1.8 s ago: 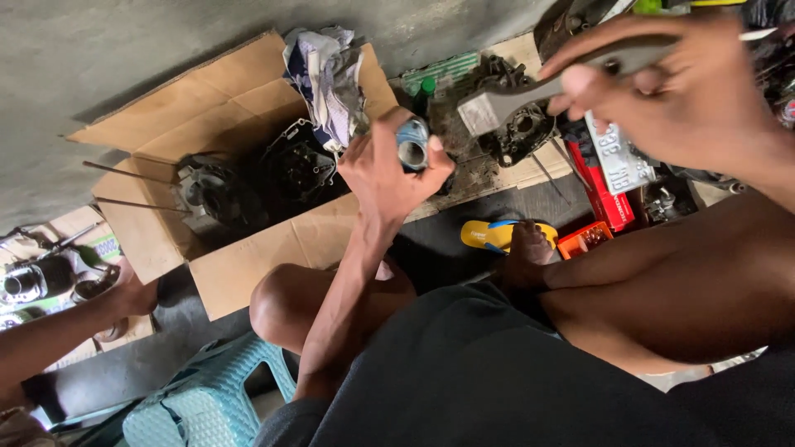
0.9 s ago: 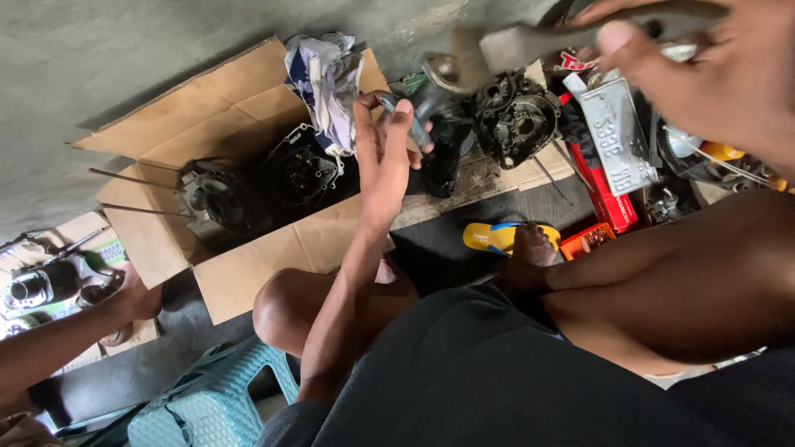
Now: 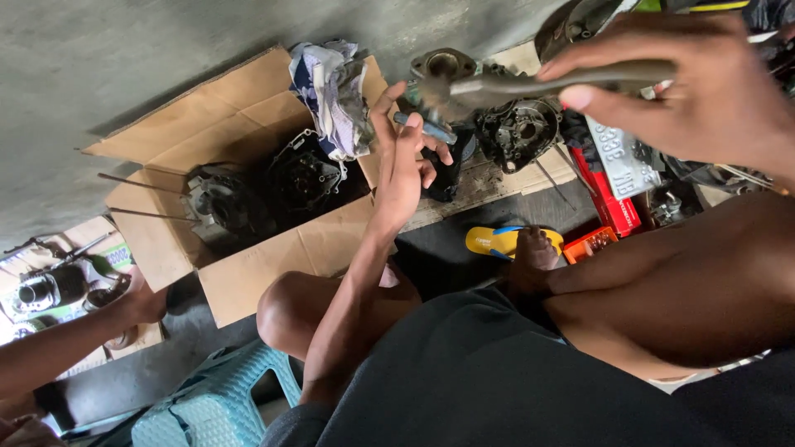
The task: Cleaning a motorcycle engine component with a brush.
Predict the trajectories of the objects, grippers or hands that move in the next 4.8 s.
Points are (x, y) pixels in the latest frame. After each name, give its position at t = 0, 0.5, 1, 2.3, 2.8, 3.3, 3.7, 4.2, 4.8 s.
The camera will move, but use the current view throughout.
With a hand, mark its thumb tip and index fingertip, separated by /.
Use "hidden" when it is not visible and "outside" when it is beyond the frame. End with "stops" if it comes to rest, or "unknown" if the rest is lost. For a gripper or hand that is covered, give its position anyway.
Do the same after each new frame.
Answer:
olive-handled paintbrush: (540, 84) (553, 84) (537, 110) (536, 108) (550, 93) (567, 93) (575, 93) (554, 131) (571, 98)
curved metal intake pipe with flanges: (434, 97) (426, 96) (427, 96) (439, 100) (439, 100) (444, 111) (453, 116) (458, 114) (463, 122)
left hand: (414, 121)/(405, 92) (403, 120)/(410, 103) (402, 125)/(411, 111) (417, 126)/(417, 92) (410, 128)/(445, 131) (404, 127)/(449, 123) (416, 129)/(455, 141) (431, 140)/(433, 183) (434, 139)/(471, 145)
right hand: (570, 96)/(553, 72) (577, 96)/(559, 72) (569, 129)/(543, 102) (572, 133)/(544, 102) (571, 127)/(548, 96) (582, 123)/(562, 95) (590, 120)/(567, 96) (584, 155)/(551, 128) (591, 132)/(566, 98)

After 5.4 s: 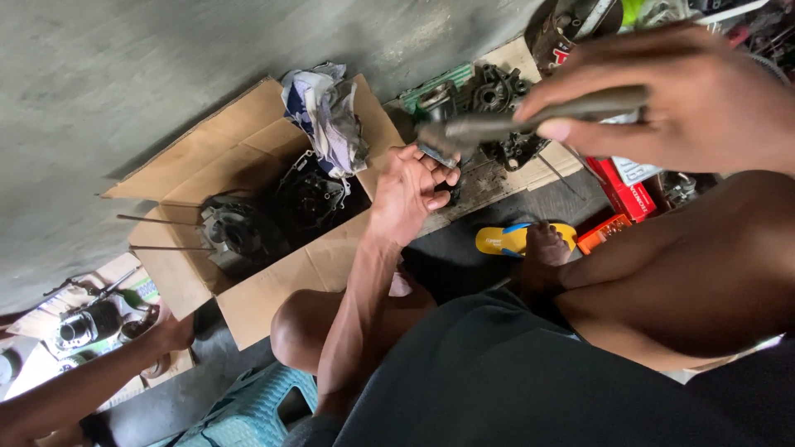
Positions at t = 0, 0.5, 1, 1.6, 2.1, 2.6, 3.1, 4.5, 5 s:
olive-handled paintbrush: (528, 119) (514, 129) (508, 129) (502, 149) (505, 153) (509, 153) (513, 151) (543, 90) (500, 143)
curved metal intake pipe with flanges: (441, 120) (438, 120) (434, 122) (422, 117) (416, 115) (416, 113) (408, 113) (449, 134) (431, 121)
left hand: (399, 141)/(443, 148) (407, 146)/(438, 155) (386, 159)/(441, 145) (376, 142)/(415, 149) (381, 141)/(415, 146) (364, 141)/(414, 137) (360, 142)/(414, 138) (417, 146)/(456, 151) (382, 158)/(439, 144)
right hand: (549, 138)/(520, 114) (544, 147)/(511, 123) (536, 153)/(504, 128) (541, 173)/(498, 147) (549, 176)/(495, 153) (563, 174)/(496, 154) (569, 168)/(504, 152) (565, 105)/(541, 85) (558, 175)/(502, 155)

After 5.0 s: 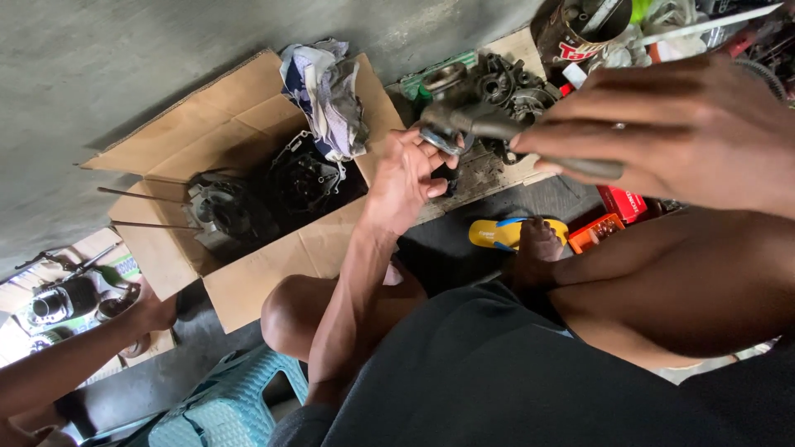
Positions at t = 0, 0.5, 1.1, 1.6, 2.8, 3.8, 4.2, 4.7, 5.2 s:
olive-handled paintbrush: (519, 134) (517, 153) (517, 158) (516, 154) (564, 73) (545, 97) (548, 98) (511, 138) (513, 135)
curved metal intake pipe with flanges: (443, 107) (436, 111) (435, 106) (418, 100) (443, 109) (456, 116) (453, 113) (433, 102) (432, 101)
left hand: (391, 142)/(449, 131) (392, 127)/(440, 132) (382, 133)/(429, 139) (362, 126)/(420, 123) (398, 133)/(447, 122) (424, 137)/(448, 138) (421, 133)/(438, 129) (380, 126)/(423, 124) (377, 135)/(428, 129)
right hand: (576, 171)/(522, 146) (568, 182)/(515, 156) (564, 180)/(517, 157) (559, 181)/(513, 153) (587, 99)/(558, 71) (562, 133)/(539, 96) (561, 136)/(540, 100) (552, 169)/(514, 147) (559, 169)/(513, 143)

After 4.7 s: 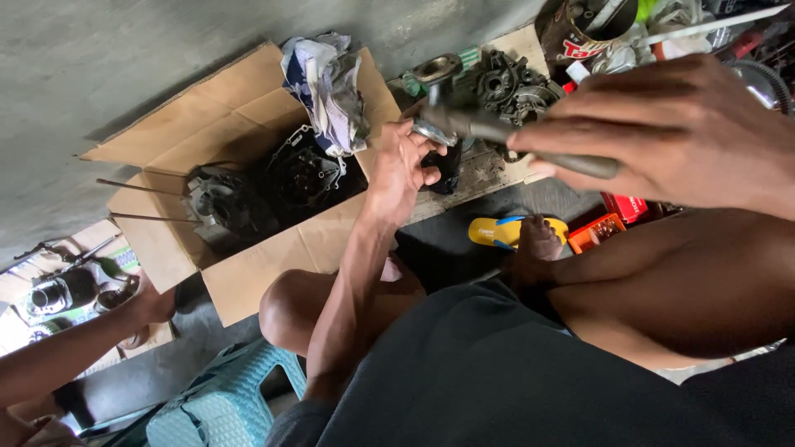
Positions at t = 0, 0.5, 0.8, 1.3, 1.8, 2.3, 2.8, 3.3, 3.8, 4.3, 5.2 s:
olive-handled paintbrush: (517, 137) (518, 133) (524, 152) (539, 107) (533, 104) (512, 121) (492, 133) (510, 121) (528, 114) (527, 102) (560, 72)
curved metal intake pipe with flanges: (437, 98) (436, 97) (438, 100) (442, 101) (449, 100) (448, 86) (430, 82) (429, 83) (434, 83) (436, 89) (426, 101)
left hand: (384, 122)/(427, 121) (381, 131)/(431, 125) (393, 124)/(432, 121) (410, 128)/(433, 119) (431, 123)/(421, 89) (441, 126)/(431, 93) (413, 122)/(421, 86) (415, 121)/(419, 85) (420, 122)/(423, 85) (416, 119)/(424, 96) (428, 128)/(398, 77)
right hand: (557, 168)/(520, 146) (564, 168)/(519, 141) (563, 178)/(520, 152) (564, 133)/(539, 103) (554, 123)/(535, 93) (539, 143)/(517, 120) (534, 153)/(500, 141) (546, 149)/(515, 117) (558, 146)/(524, 111) (554, 133)/(525, 99) (577, 68)/(560, 50)

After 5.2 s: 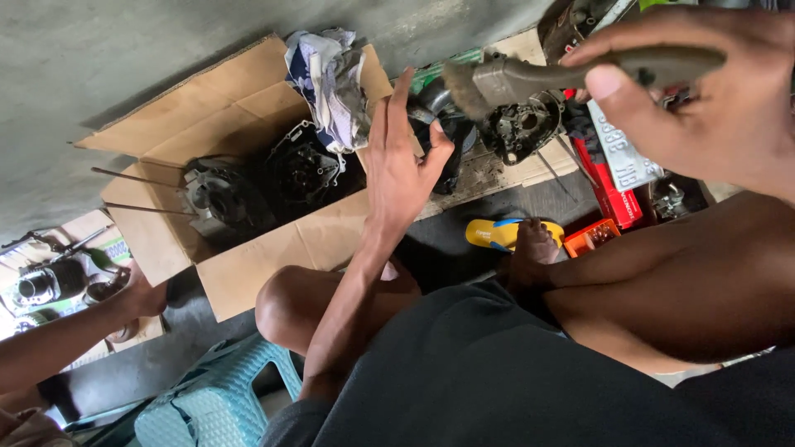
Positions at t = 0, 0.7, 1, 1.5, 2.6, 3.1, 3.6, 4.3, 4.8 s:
olive-handled paintbrush: (574, 75) (570, 44) (552, 53) (540, 74) (546, 62) (551, 70) (548, 80) (547, 87) (554, 74)
curved metal intake pipe with flanges: (434, 99) (446, 110) (451, 139) (424, 162) (417, 163) (411, 163) (421, 171) (443, 192) (427, 180)
left hand: (435, 127)/(406, 75) (438, 127)/(416, 72) (418, 144)/(404, 70) (461, 136)/(407, 74) (411, 112)/(462, 155) (405, 109)/(460, 181) (403, 126)/(459, 100) (409, 136)/(433, 73) (386, 132)/(436, 75)
right hand: (591, 72)/(574, 52) outside/(608, 11) (604, 13)/(580, 25) (583, 65)/(548, 50) (597, 26)/(573, 32) (582, 43)/(562, 51) (577, 53)/(560, 60) (584, 72)/(555, 69) (589, 58)/(562, 52)

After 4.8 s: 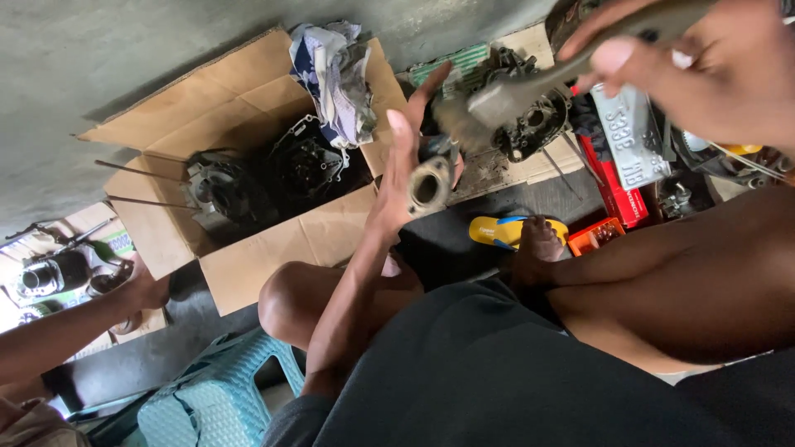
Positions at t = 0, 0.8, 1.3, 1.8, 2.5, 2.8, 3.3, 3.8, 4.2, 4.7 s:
olive-handled paintbrush: (565, 71) (562, 58) (562, 71) (543, 103) (565, 78) (552, 75) (556, 80) (553, 101) (550, 101) (546, 102)
curved metal intake pipe with flanges: (432, 176) (410, 149) (407, 147) (410, 152) (421, 151) (420, 151) (423, 151) stops
left hand: (393, 127)/(444, 70) (394, 101)/(446, 183) (408, 104)/(459, 147) (429, 109)/(489, 159) (429, 109)/(487, 150) (426, 109)/(499, 139) (422, 110)/(471, 169) (426, 108)/(492, 132) (436, 112)/(488, 149) (431, 110)/(496, 135)
right hand: (602, 54)/(575, 48) (594, 36)/(574, 30) (598, 48)/(572, 51) (582, 86)/(560, 90) (599, 66)/(567, 59) (583, 64)/(560, 60) (587, 70)/(560, 62) (580, 92)/(553, 76) stops

